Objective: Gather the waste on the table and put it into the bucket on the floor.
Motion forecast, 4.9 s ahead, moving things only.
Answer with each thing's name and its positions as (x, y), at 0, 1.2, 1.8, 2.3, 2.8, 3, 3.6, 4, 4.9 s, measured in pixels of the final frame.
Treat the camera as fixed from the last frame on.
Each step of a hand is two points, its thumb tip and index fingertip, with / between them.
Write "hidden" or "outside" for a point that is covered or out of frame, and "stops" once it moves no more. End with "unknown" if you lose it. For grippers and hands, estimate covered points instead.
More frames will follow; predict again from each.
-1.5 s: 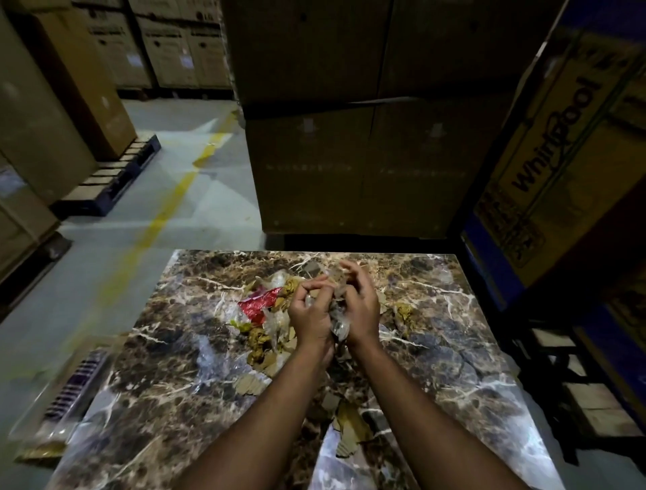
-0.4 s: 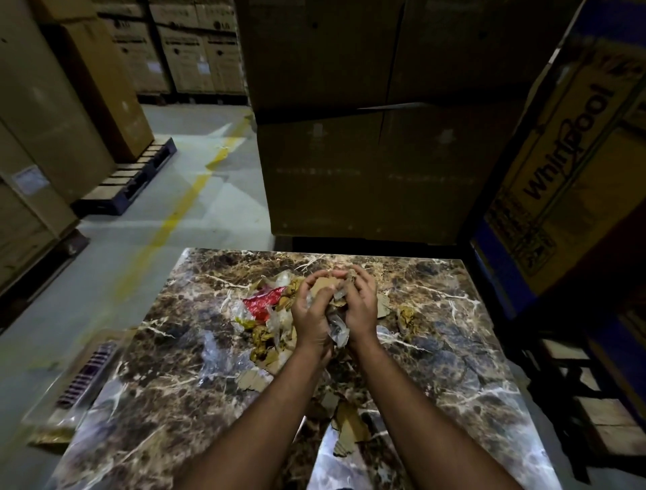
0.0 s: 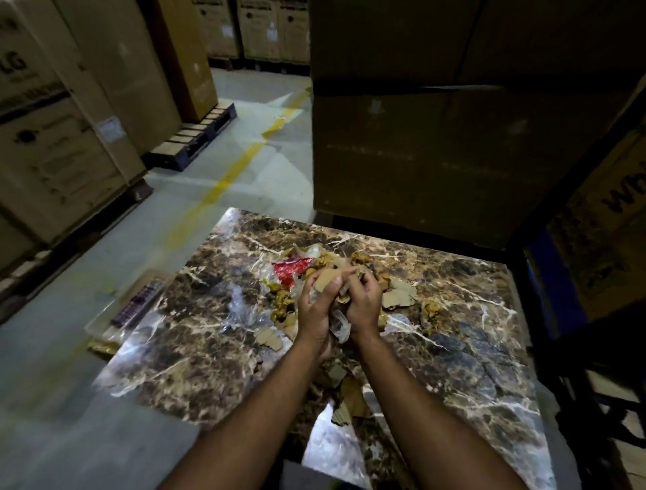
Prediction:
bunch of cardboard scraps and clear plastic: (336, 296) outside outside outside stops
left hand: (345, 277)/(331, 270) outside outside outside outside outside outside outside (282, 363)/(276, 327)
right hand: (344, 272)/(340, 277) outside outside outside outside outside outside outside (296, 346)/(305, 318)

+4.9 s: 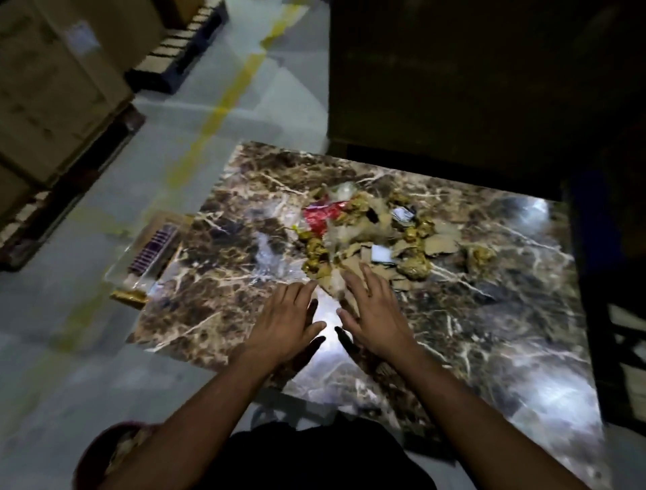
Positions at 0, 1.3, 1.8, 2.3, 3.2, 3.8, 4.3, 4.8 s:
bunch of crumpled yellow tape and clear plastic: hidden hidden hidden hidden (348, 277) (340, 266) (360, 275) (378, 254)
pile of torn cardboard scraps: (371, 242) (371, 242) (369, 252) (378, 259) (375, 245) (389, 237) stops
left hand: (324, 321)/(313, 282) (279, 260)/(260, 241) (273, 236)/(274, 225) (335, 278)/(342, 255) (333, 288)/(332, 280) (335, 260)/(330, 248) (349, 271)/(355, 264) (363, 247)/(362, 243)
right hand: (339, 305)/(346, 272) (442, 279)/(458, 254) (389, 285)/(407, 252) (390, 322)/(432, 297) (350, 283)/(372, 262) (338, 266)/(343, 257) (353, 270)/(359, 263) (369, 255)/(399, 221)

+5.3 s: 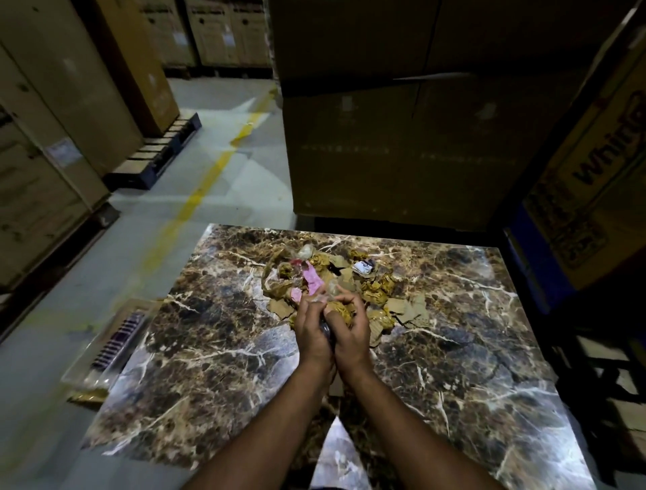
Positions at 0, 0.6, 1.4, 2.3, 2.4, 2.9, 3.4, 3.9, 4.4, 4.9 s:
bunch of crumpled yellow tape and clear plastic: (335, 310) (202, 351) outside outside outside outside stops
left hand: (326, 303)/(332, 301) (179, 350)/(187, 342) outside outside outside outside outside outside outside (253, 372)/(242, 332)
right hand: (325, 308)/(327, 303) (175, 366)/(182, 321) outside outside outside outside outside outside outside (260, 364)/(269, 331)

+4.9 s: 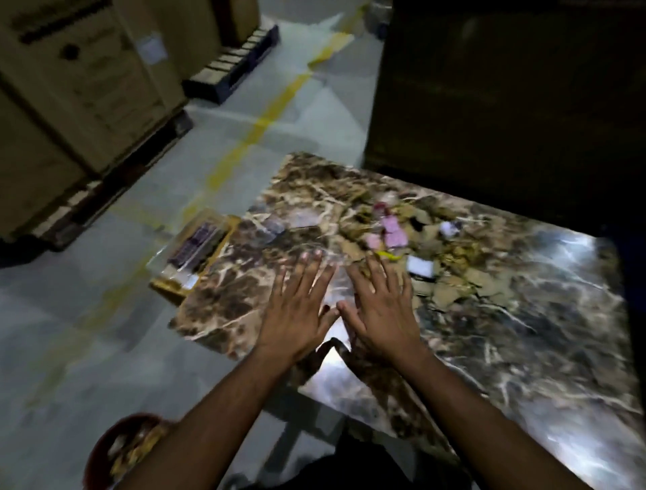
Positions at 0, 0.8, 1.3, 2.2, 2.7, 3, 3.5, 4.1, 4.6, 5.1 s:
bunch of pink, red and white wrappers and scraps: (392, 232) (398, 229) (407, 240) (401, 264) (413, 248) (412, 266) (416, 279) (416, 279) (427, 265) (436, 250)
pile of torn cardboard scraps: (429, 263) (401, 279) (395, 304) (396, 310) (404, 299) (402, 309) (404, 317) (413, 314) (426, 293) (426, 293)
small white square card: (420, 267) (420, 267) (420, 267) (420, 267) (420, 267) (401, 315) (401, 315) (401, 314) (412, 321) (433, 343)
left hand: (336, 305)/(329, 265) (376, 234)/(362, 213) (376, 238)/(370, 231) (400, 244)/(407, 222) (406, 217)/(419, 203) (404, 252)/(413, 233) (387, 266)/(386, 240) (410, 273)/(404, 251) (420, 266)/(415, 250) (432, 243)/(420, 247)
right hand: (343, 300)/(352, 271) (452, 263)/(466, 245) (448, 270)/(451, 255) (429, 256)/(436, 230) (442, 245)/(448, 222) (410, 282)/(419, 254) (447, 285)/(467, 259) (444, 283)/(451, 268) (425, 270)/(438, 255) (438, 256)/(435, 250)

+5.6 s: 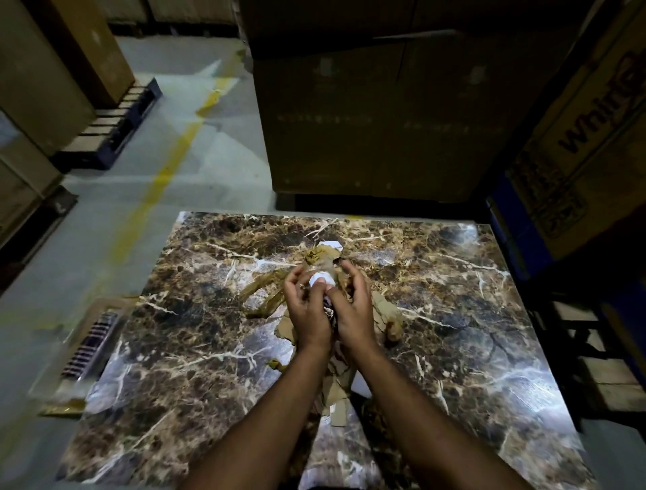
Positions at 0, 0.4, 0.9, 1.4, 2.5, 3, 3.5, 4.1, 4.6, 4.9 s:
bunch of pink, red and white wrappers and scraps: (325, 291) (329, 286) (330, 284) (318, 287) (325, 273) (198, 340) outside outside outside outside
left hand: (319, 279)/(308, 268) (325, 273)/(329, 266) (319, 275)/(325, 278) (331, 284)/(317, 278) (319, 255)/(325, 255) (171, 354)/(155, 348) outside outside outside outside
right hand: (326, 283)/(339, 260) (327, 280)/(331, 269) (319, 288)/(328, 281) (337, 266)/(324, 241) (322, 273)/(321, 254) (169, 350)/(154, 338) outside outside outside outside

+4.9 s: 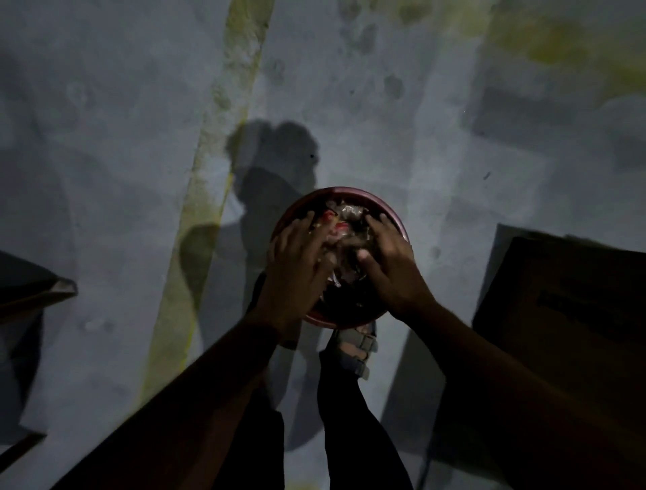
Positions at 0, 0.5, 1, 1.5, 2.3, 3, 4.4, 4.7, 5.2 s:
left hand: (330, 252)/(328, 216) (330, 262)/(333, 230) (330, 261)/(327, 222) (319, 385)/(312, 262) unknown
right hand: (361, 247)/(366, 214) (333, 258)/(343, 227) (336, 259)/(349, 223) (351, 409)/(391, 280) unknown

